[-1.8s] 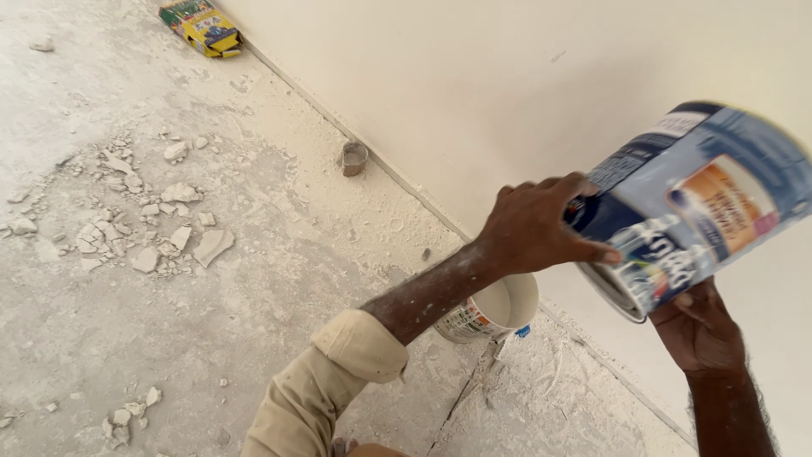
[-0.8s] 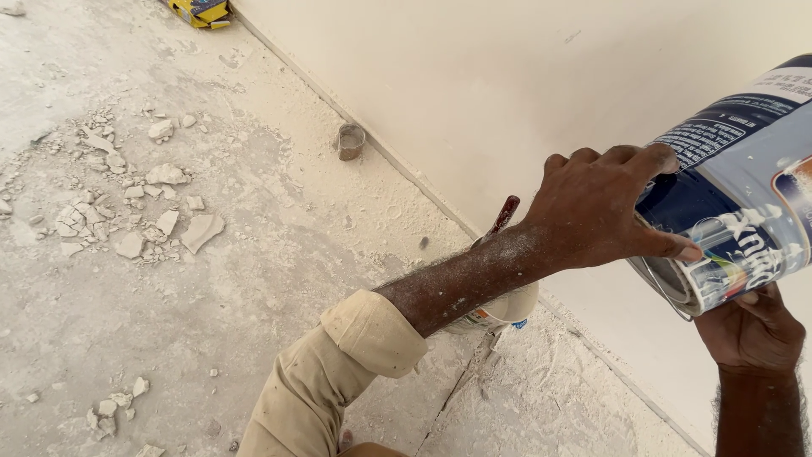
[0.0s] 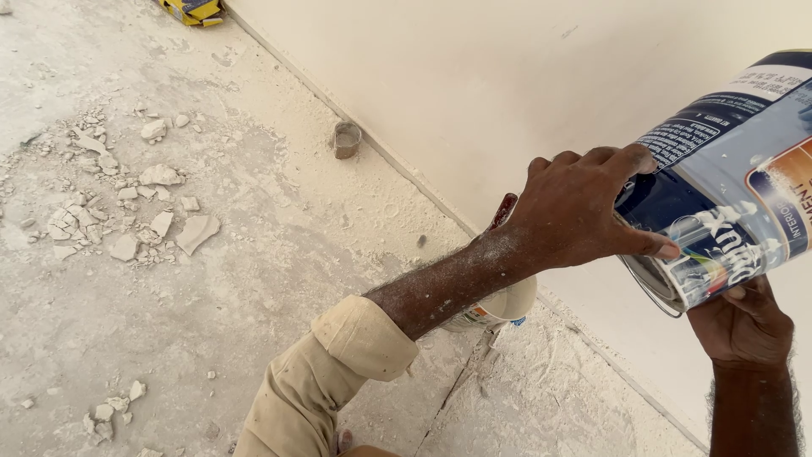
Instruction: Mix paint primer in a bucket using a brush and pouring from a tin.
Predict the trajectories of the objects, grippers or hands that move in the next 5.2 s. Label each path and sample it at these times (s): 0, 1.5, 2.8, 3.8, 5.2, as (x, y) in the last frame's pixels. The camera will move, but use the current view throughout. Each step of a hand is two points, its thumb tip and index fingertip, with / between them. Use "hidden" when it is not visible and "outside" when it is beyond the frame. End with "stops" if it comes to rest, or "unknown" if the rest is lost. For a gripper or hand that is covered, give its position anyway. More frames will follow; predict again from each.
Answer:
blue Dulux cement primer tin: (730, 180) (732, 181) (703, 185) (679, 184) (673, 184)
left hand: (676, 260)/(641, 159) (671, 262)/(635, 160) (632, 260)/(607, 153) (619, 263)/(596, 162) (616, 265)/(595, 164)
right hand: (719, 287)/(720, 249) (719, 284)/(716, 241) (686, 275)/(692, 228) (677, 278)/(683, 235) (674, 281)/(679, 231)

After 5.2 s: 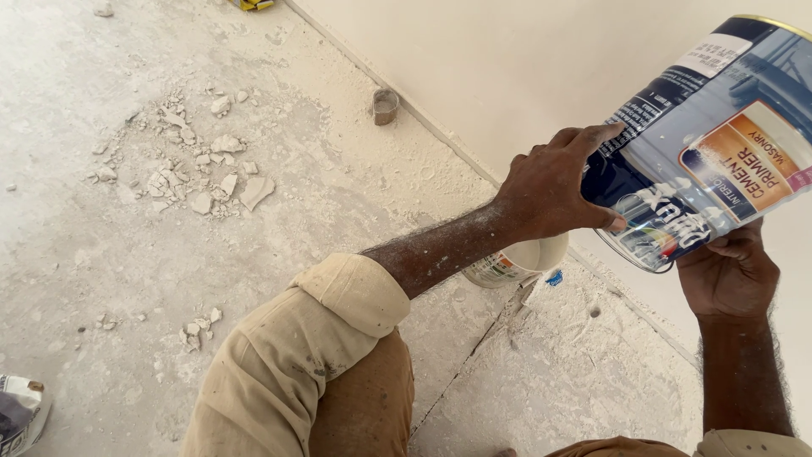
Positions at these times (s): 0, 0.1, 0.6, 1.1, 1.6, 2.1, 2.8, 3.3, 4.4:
blue Dulux cement primer tin: (705, 142) (702, 141) (697, 141) (702, 142) (709, 142) (660, 155) (708, 136) (677, 133) (677, 126)
left hand: (625, 235)/(610, 125) (625, 234)/(611, 125) (626, 234)/(616, 124) (628, 235)/(619, 124) (623, 233)/(616, 124) (648, 228)/(640, 106) (615, 223)/(606, 111) (613, 218)/(604, 110) (612, 215)/(596, 108)
right hand: (706, 249)/(717, 194) (707, 248)/(720, 199) (708, 242)/(720, 177) (710, 247)/(721, 187) (705, 245)/(720, 191) (625, 167)/(630, 136) (702, 234)/(718, 191) (692, 226)/(703, 183) (705, 217)/(716, 183)

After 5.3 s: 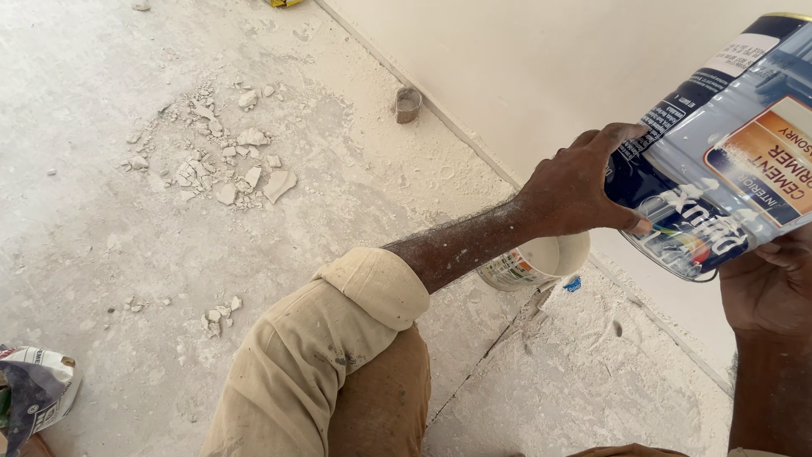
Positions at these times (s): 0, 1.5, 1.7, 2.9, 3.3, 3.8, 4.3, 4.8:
blue Dulux cement primer tin: (723, 149) (708, 167) (708, 167) (700, 153) (694, 157) (693, 157) (704, 153) (704, 155)
left hand: (651, 237)/(637, 127) (657, 243)/(674, 124) (657, 244)/(674, 125) (633, 232)/(632, 120) (630, 232)/(637, 118) (636, 232)/(639, 114) (655, 229)/(642, 122) (635, 237)/(644, 113)
right hand: (753, 239)/(766, 206) (735, 249)/(730, 225) (740, 245)/(730, 215) (731, 231)/(735, 204) (724, 229)/(729, 209) (736, 228)/(732, 208) (721, 242)/(715, 205) (735, 241)/(739, 202)

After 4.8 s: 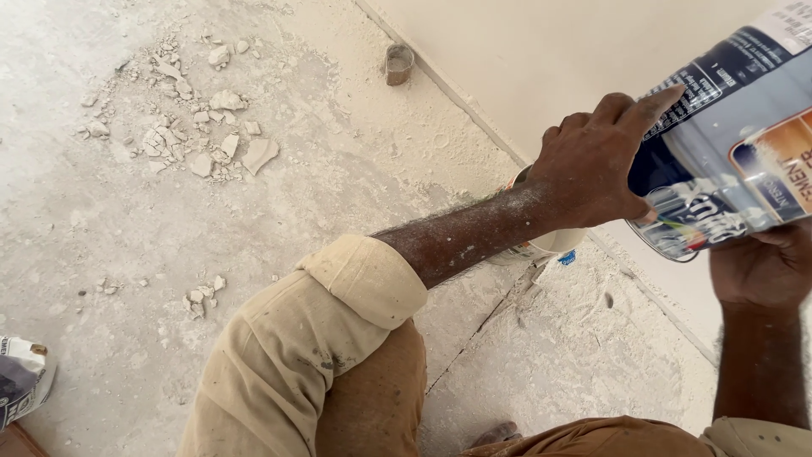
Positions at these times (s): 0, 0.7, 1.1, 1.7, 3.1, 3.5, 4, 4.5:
blue Dulux cement primer tin: (733, 133) (740, 134) (749, 125) (808, 132) outside (792, 228) (730, 326) (663, 364)
left hand: (648, 222)/(674, 83) (650, 222)/(672, 90) (658, 226)/(679, 95) (671, 229)/(712, 91) outside/(787, 158) outside (785, 303)/(778, 299) (681, 318)/(670, 315)
right hand: (752, 227)/(761, 186) (786, 219)/(768, 177) (786, 215)/(768, 167) (804, 218)/(799, 177) outside/(776, 217) outside/(765, 260) (739, 379)/(705, 353) (707, 409)/(658, 386)

